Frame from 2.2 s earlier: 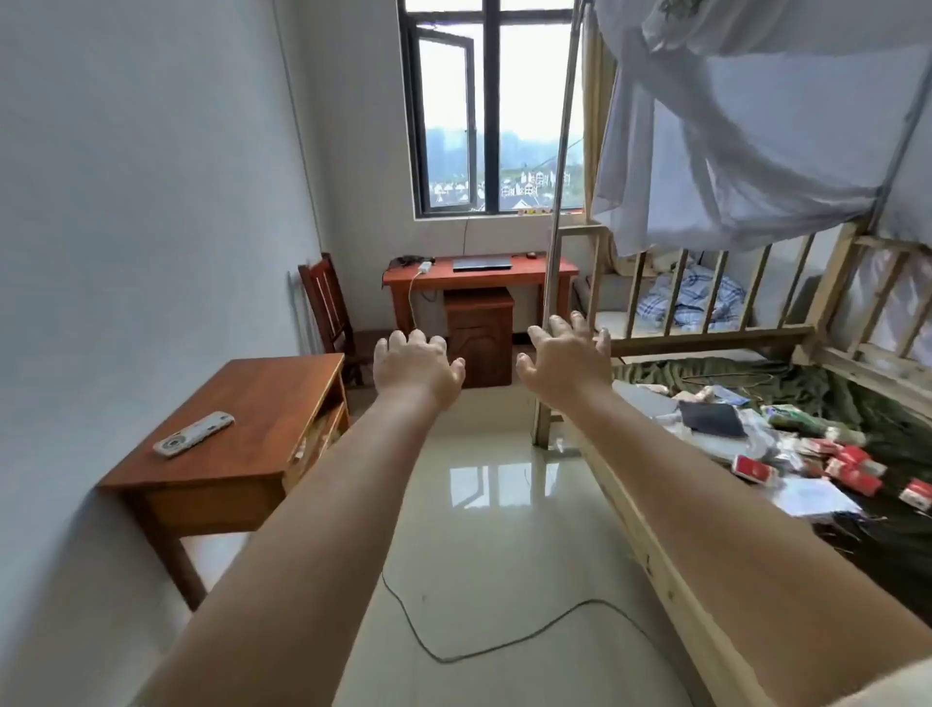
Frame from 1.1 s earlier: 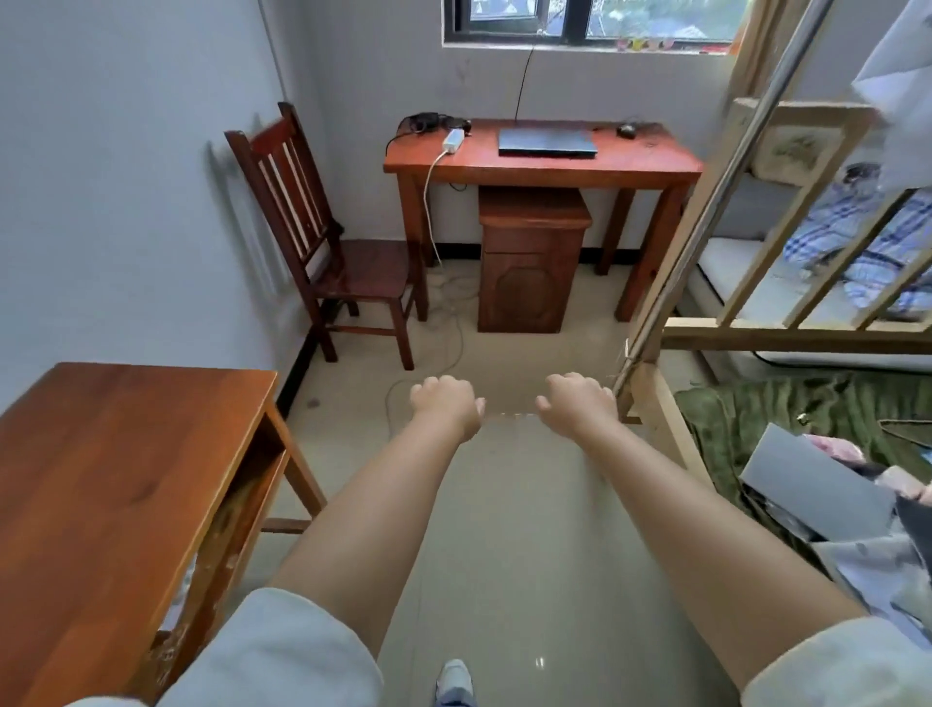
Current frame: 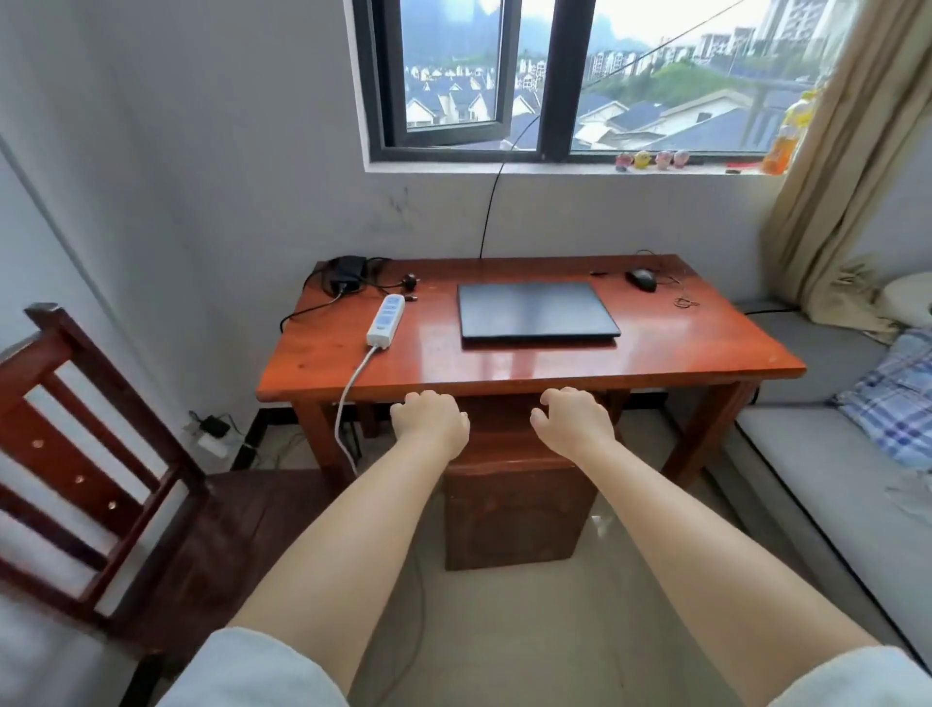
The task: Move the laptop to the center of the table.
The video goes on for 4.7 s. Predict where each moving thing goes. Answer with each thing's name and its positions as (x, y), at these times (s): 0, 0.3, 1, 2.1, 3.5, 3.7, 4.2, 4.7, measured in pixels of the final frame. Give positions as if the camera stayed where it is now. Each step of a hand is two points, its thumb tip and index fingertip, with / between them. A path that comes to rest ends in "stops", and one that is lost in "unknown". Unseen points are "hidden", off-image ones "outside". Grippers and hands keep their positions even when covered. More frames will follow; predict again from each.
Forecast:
left hand: (460, 407)/(439, 411) (483, 327)/(469, 333) (490, 315)/(469, 314) (483, 326)/(458, 337) (495, 343)/(471, 317) (495, 342)/(472, 317) (498, 336)/(473, 310) (459, 319)/(441, 310)
right hand: (537, 404)/(545, 400) (545, 330)/(550, 334) (570, 312)/(579, 313) (585, 322)/(612, 326) (580, 346)/(583, 321) (579, 345)/(582, 320) (554, 330)/(565, 310) (496, 313)/(493, 305)

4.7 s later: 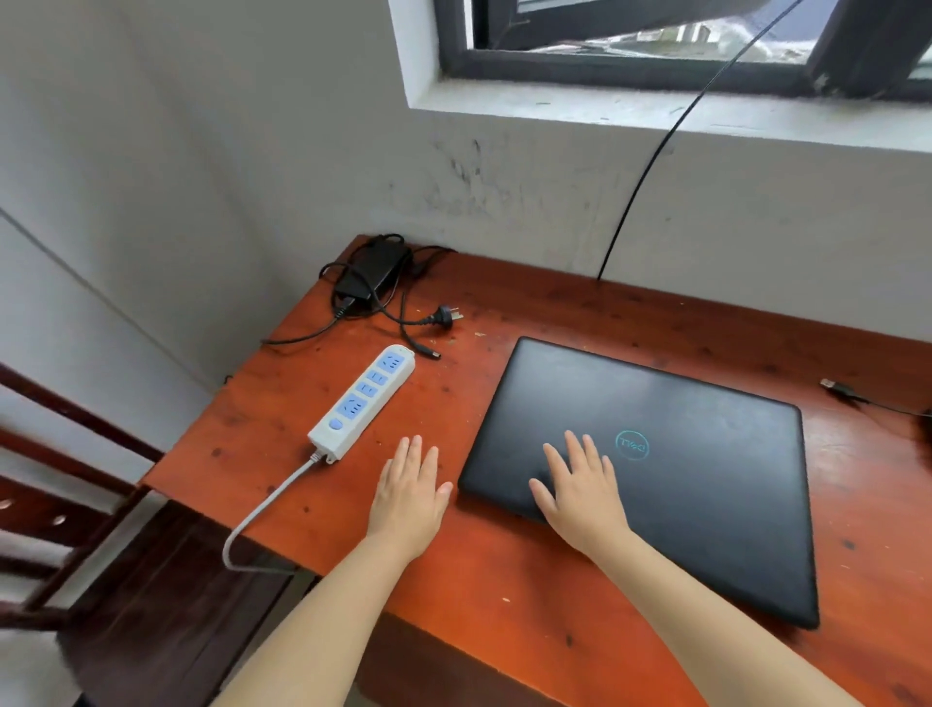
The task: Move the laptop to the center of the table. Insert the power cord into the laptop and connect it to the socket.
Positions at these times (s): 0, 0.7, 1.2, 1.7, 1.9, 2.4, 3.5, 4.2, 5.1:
black charger cable with barrel connector: (424, 350) (424, 350) (433, 345) (467, 353) (460, 353) (460, 348) (488, 351) (498, 352) (504, 353)
black power cord with mains plug: (443, 316) (443, 316) (443, 316) (443, 316) (443, 316) (428, 306) hidden (421, 337) (421, 337)
left hand: (446, 473)/(430, 434) (340, 384)/(334, 359) (366, 406)/(359, 369) (378, 354)/(374, 326) (406, 319)/(405, 294) (399, 315)/(406, 316) (473, 341)/(479, 339) (486, 345)/(486, 345) (477, 361)/(473, 352)
right hand: (531, 475)/(545, 439) (425, 364)/(433, 354) (441, 350)/(448, 348) (474, 358)/(481, 362) (466, 358)/(472, 361) (469, 347)/(474, 350) (521, 388)/(549, 371) stops

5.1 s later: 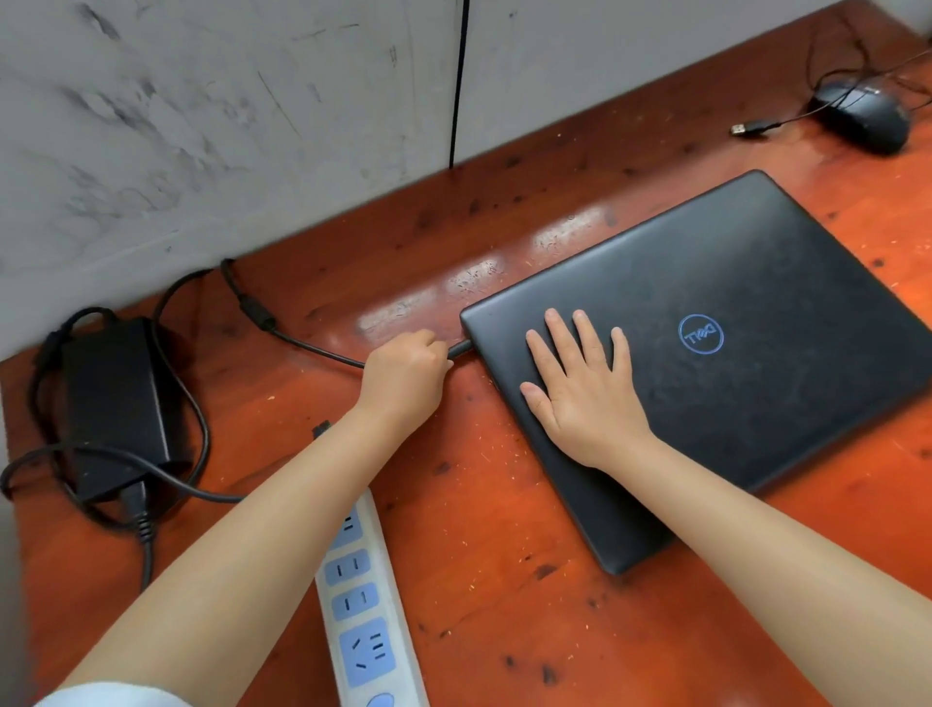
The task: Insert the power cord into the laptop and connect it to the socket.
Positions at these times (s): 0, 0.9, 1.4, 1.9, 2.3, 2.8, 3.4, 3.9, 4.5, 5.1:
black power cord with mains plug: (323, 431) (314, 454) (268, 606) (289, 565) (297, 560) (314, 552) (300, 543) (304, 557) (341, 546) (340, 544)
left hand: (427, 389)/(418, 385) (309, 459)/(306, 458) (259, 606)/(248, 579) (295, 531)/(268, 540) (314, 503)/(262, 537) (325, 495)/(277, 527) (299, 493)/(273, 515) (298, 515)/(270, 531) (286, 550)/(284, 513) (300, 532)/(299, 502)
right hand: (523, 382)/(532, 329) (424, 477)/(417, 425) (429, 484)/(423, 427) (428, 484)/(422, 427) stops

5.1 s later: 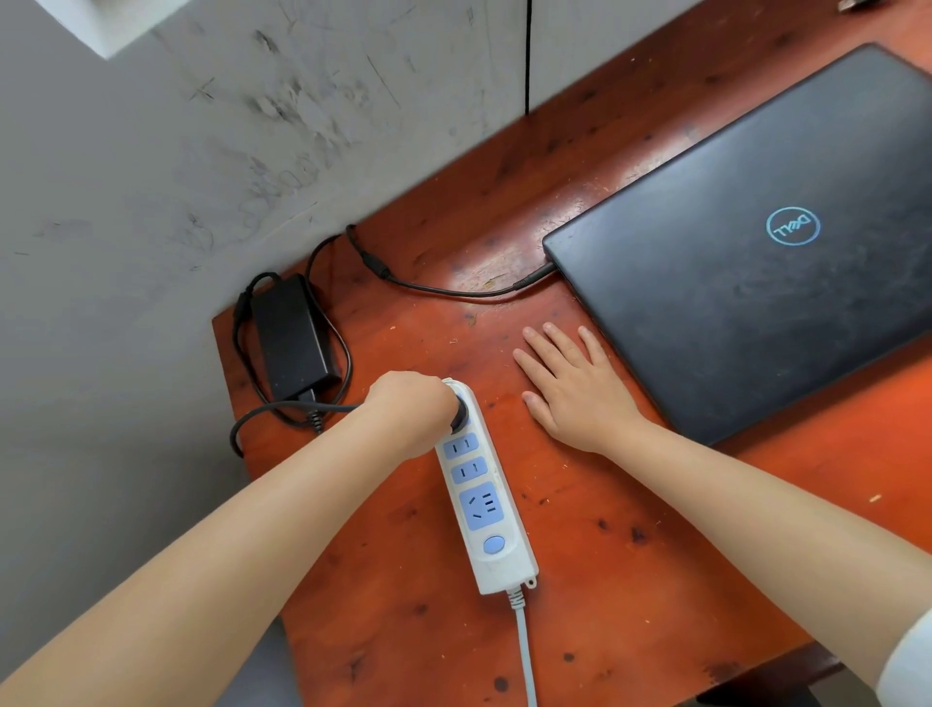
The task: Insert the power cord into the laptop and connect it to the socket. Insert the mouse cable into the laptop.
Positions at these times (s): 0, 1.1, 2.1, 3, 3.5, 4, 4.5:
black power cord with mains plug: (456, 413) (484, 428) stops
left hand: (424, 421)/(421, 403) outside outside/(923, 45) (908, 129)/(837, 134) (895, 145)/(835, 139) (894, 146)/(833, 141) (899, 144)/(836, 150)
right hand: (520, 391)/(513, 343) outside outside outside/(914, 73) (923, 74)/(888, 86) (919, 81)/(887, 89) (926, 82)/(910, 85)

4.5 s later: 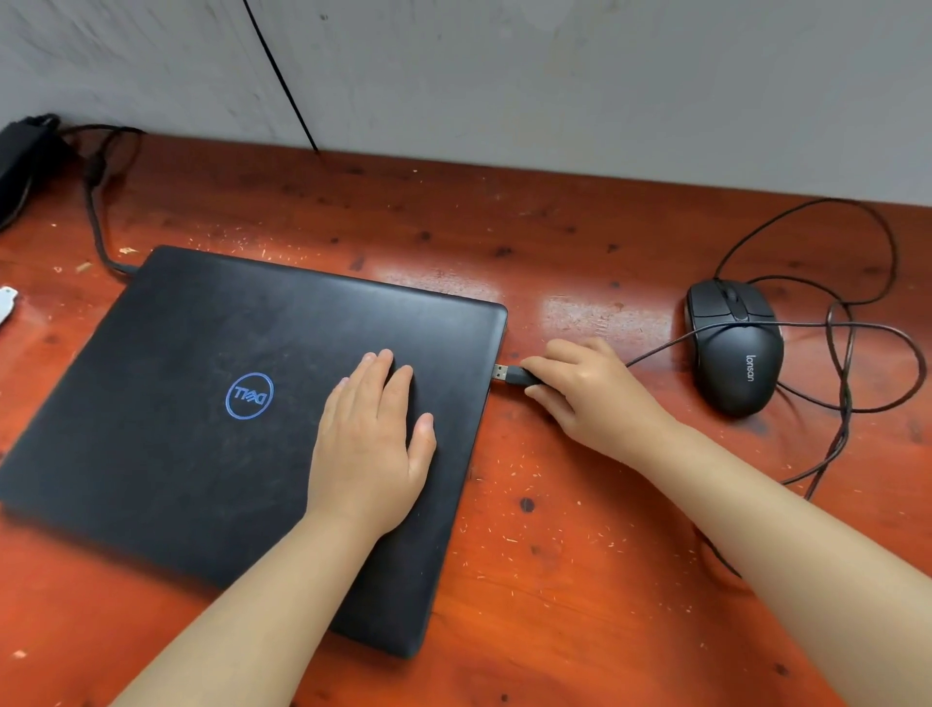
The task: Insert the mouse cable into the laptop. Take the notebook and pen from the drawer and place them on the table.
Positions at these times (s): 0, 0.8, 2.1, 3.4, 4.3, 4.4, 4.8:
black wired mouse: (734, 347) (734, 346) (656, 447) (634, 486) stops
left hand: (419, 413)/(396, 374) (418, 417)/(393, 377) (414, 418)/(400, 379) outside outside outside outside
right hand: (537, 388)/(537, 380) (515, 369)/(521, 366) (607, 486)/(658, 398) outside outside outside outside

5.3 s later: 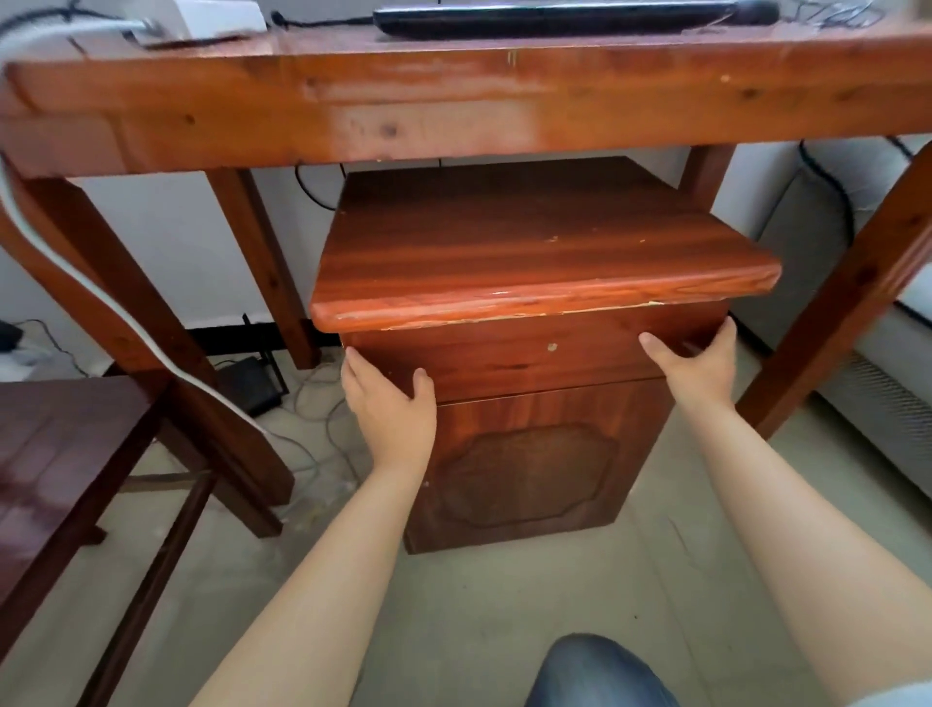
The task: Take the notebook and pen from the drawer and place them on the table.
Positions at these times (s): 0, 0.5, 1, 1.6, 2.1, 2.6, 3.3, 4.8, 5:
red-brown wooden drawer: (546, 350) (549, 347) (575, 412) (573, 452) (556, 486) (565, 467) stops
gray ring-bound notebook: hidden hidden (517, 370) (517, 370) (517, 370) (516, 400) (528, 392) (776, 335) (847, 231)
black and silver pen: hidden hidden hidden hidden (539, 475) (539, 475) (531, 476) (905, 359) outside
left hand: (413, 366)/(339, 344) (428, 330)/(343, 330) (410, 369)/(343, 396) (462, 411)/(439, 394) (488, 513)/(467, 490) (474, 456)/(448, 456) (481, 497)/(441, 409) (520, 375)/(562, 338) (527, 301)/(583, 267)
right hand: (640, 333)/(710, 309) (637, 329)/(715, 303) (753, 341)/(774, 366) (643, 382)/(664, 377) (599, 522)/(632, 498) (591, 442)/(580, 448) (564, 471)/(567, 478) (851, 313)/(832, 323) (924, 247)/(918, 254)

